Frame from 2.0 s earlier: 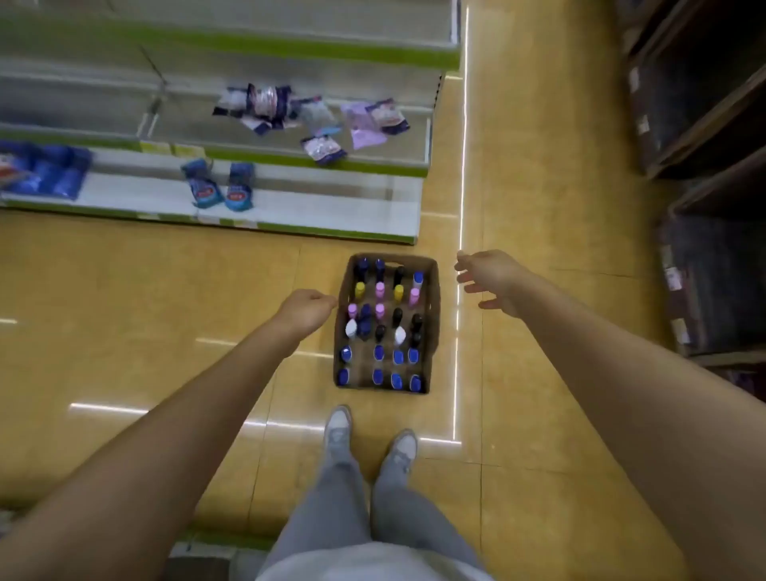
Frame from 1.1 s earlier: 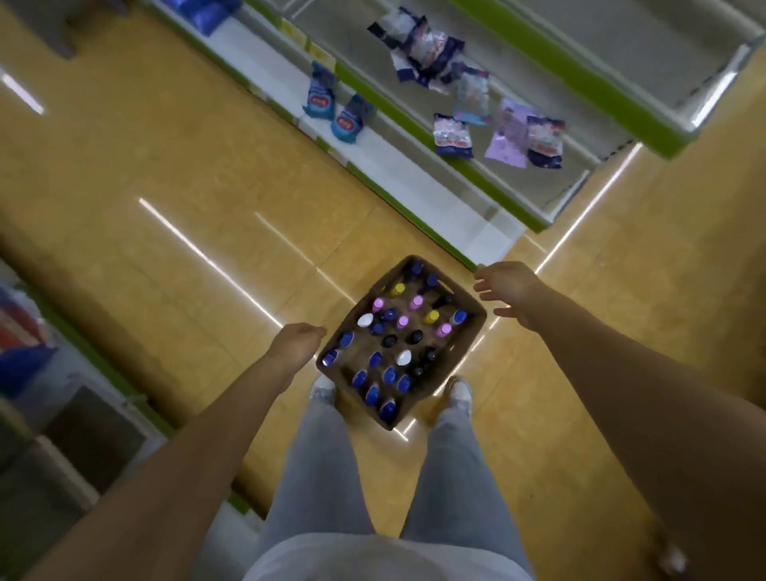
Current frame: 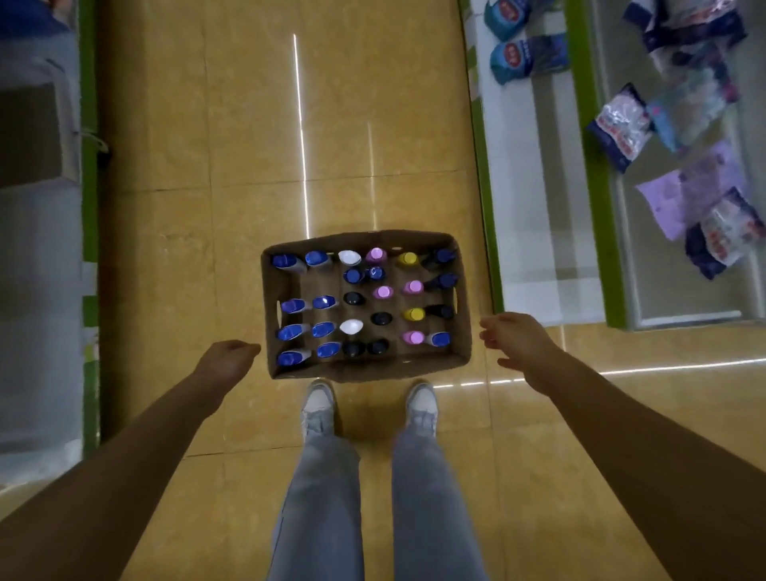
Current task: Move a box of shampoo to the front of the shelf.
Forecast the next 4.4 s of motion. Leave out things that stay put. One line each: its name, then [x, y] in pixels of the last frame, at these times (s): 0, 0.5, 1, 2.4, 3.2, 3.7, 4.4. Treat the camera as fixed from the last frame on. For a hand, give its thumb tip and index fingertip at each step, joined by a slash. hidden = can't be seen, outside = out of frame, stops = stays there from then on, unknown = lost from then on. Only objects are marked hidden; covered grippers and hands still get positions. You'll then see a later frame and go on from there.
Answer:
cardboard box of shampoo bottles: [366, 305] [366, 305] [368, 309] [367, 314] [321, 318] [144, 273] outside
white and pink shampoo bottle with blue cap: [437, 339] [437, 339] [434, 336] [434, 339] [442, 357] [381, 350] outside
white and pink shampoo bottle with blue cap: [329, 350] [329, 350] [329, 346] [328, 347] [257, 378] [9, 419] outside
left hand: [258, 341]/[253, 345] [279, 318]/[252, 314] [278, 318]/[275, 312] [273, 319]/[271, 313] [149, 340]/[154, 332] outside outside
right hand: [482, 321]/[481, 325] [454, 301]/[469, 295] [454, 299]/[454, 302] [457, 301]/[457, 299] [476, 281]/[477, 276] [459, 199]/[454, 196] outside

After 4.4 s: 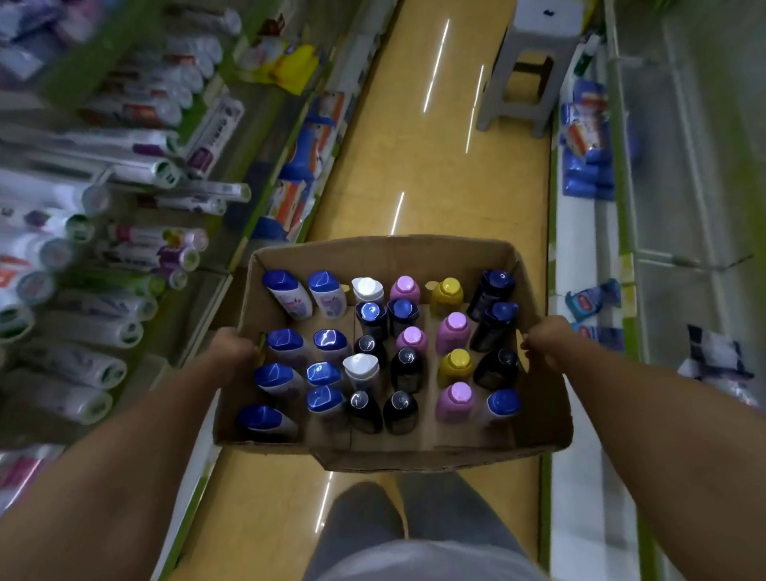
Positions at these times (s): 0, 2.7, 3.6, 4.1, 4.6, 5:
cardboard box of shampoo bottles: [393, 353] outside outside outside outside outside
white and pink shampoo bottle with blue cap: [497, 409] outside outside outside outside outside
white and pink shampoo bottle with blue cap: [327, 403] outside outside outside outside outside
left hand: [255, 351]/[256, 345] outside outside outside outside outside
right hand: [531, 341]/[526, 340] outside outside outside outside outside

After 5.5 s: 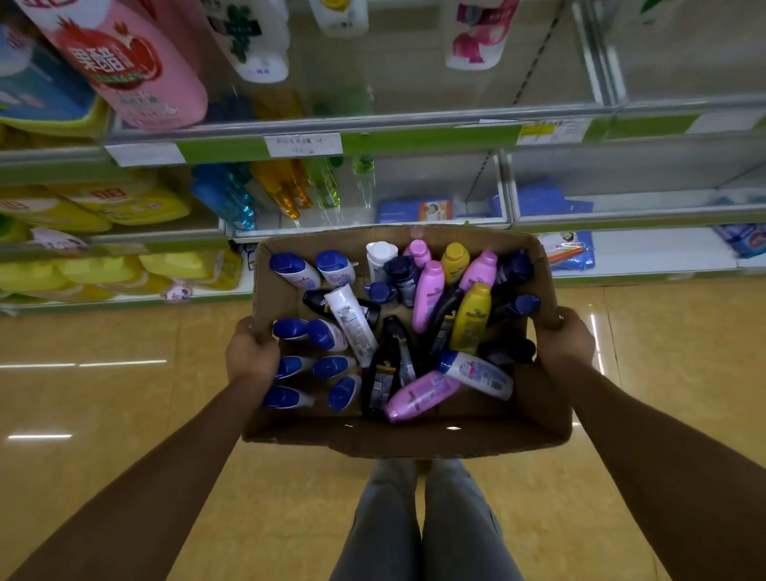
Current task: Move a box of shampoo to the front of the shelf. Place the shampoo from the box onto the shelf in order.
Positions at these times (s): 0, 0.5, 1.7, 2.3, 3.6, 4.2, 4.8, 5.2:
white and pink shampoo bottle with blue cap: [478, 374] [469, 374] [444, 343] [483, 244] hidden hidden hidden hidden
left hand: [267, 338]/[259, 318] [362, 387]/[367, 372] [402, 347]/[410, 344] [445, 252]/[477, 266] unknown
right hand: [545, 326]/[547, 317] [481, 360]/[477, 343] [437, 341]/[437, 307] [475, 186]/[489, 141] unknown

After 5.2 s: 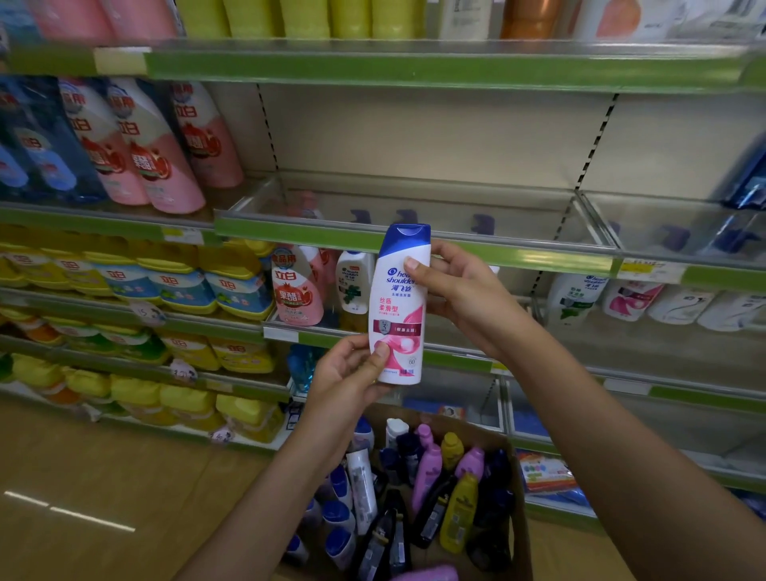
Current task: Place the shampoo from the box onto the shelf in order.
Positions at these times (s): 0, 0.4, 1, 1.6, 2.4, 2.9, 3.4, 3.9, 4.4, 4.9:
white and pink shampoo bottle with blue cap: [400, 304] [317, 252] [254, 159] [270, 154] [286, 135] stops
left hand: [389, 348]/[388, 342] [314, 288]/[314, 276] [248, 194]/[254, 182] [270, 184]/[276, 173] [287, 163]/[292, 156] [288, 160]/[286, 152] [288, 158]/[281, 149] [265, 160]/[257, 151] [269, 248]/[269, 239] [294, 420]/[297, 414]
right hand: [406, 264]/[402, 252] [319, 215]/[320, 206] [252, 138]/[259, 126] [262, 141]/[271, 124] [281, 120]/[289, 107] [284, 119]/[297, 108] [280, 117]/[296, 108] [276, 142]/[299, 139] [284, 215]/[283, 223] [334, 391]/[331, 397]

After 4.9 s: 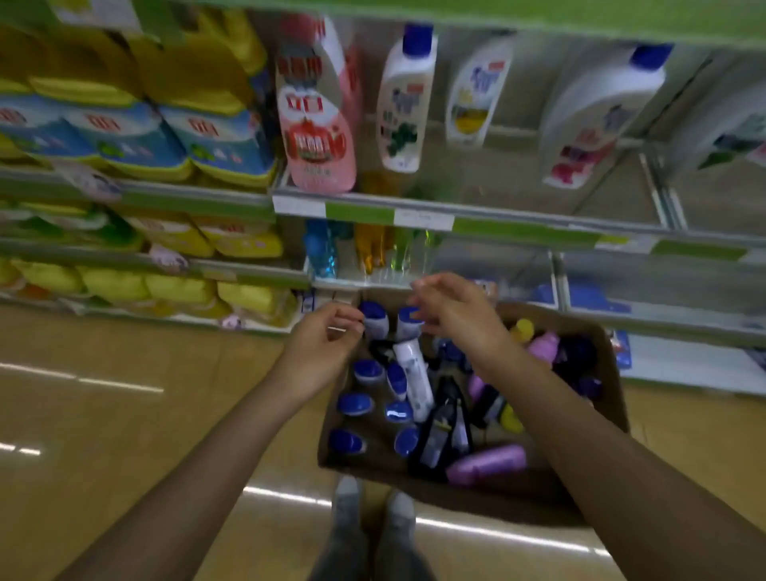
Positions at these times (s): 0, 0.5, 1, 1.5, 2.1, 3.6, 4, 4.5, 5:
white and pink shampoo bottle with blue cap: [407, 441] [407, 441] [405, 426] [431, 437] [454, 382] hidden hidden hidden hidden
left hand: [359, 327]/[366, 321] [361, 409]/[369, 400] [359, 437]/[369, 431] [369, 435]/[378, 432] [436, 439]/[431, 372] [455, 265]/[398, 114] [468, 187]/[431, 68] [491, 130]/[486, 15] [405, 52]/outside
right hand: [417, 285]/[413, 293] [416, 384]/[419, 389] [380, 433]/[411, 419] [429, 446]/[439, 420] [483, 366]/[466, 332] unknown

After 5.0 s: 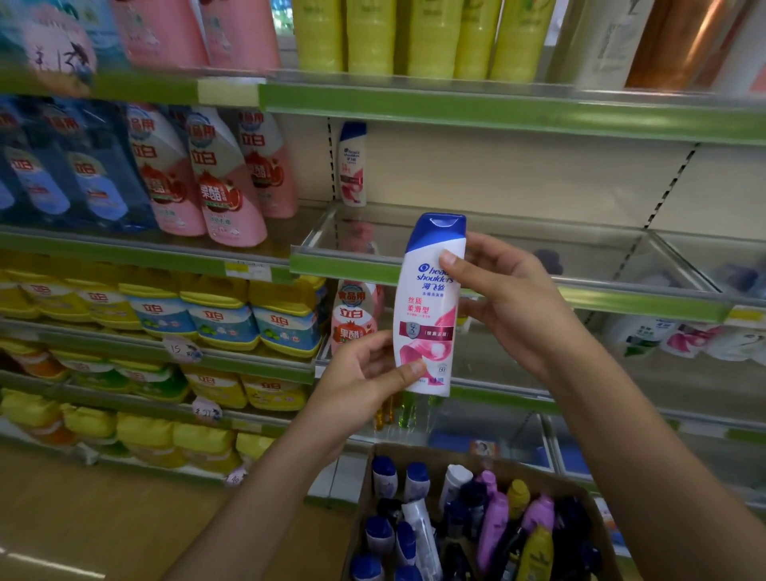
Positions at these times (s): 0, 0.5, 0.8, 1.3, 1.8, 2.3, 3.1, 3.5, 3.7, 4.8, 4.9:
white and pink shampoo bottle with blue cap: [429, 304] [366, 216] [343, 186] [338, 182] [344, 173] [349, 169] [348, 168] [346, 169] [346, 169] hidden hidden
left hand: [426, 364]/[422, 334] [361, 250]/[362, 238] [342, 220]/[340, 208] [336, 214]/[339, 200] [344, 202]/[344, 191] [345, 195]/[348, 185] [348, 199]/[344, 188] [343, 201]/[334, 186] [359, 226]/[353, 212] [381, 573]/[379, 561] [379, 580]/[379, 569]
right hand: [444, 260]/[437, 240] [378, 189]/[381, 181] [351, 168]/[357, 156] [340, 170]/[347, 152] [347, 160]/[356, 146] [350, 154]/[361, 142] [348, 154]/[362, 148] [367, 185]/[371, 179] [376, 216]/[376, 207] [427, 552]/[422, 546] [428, 563]/[423, 552]

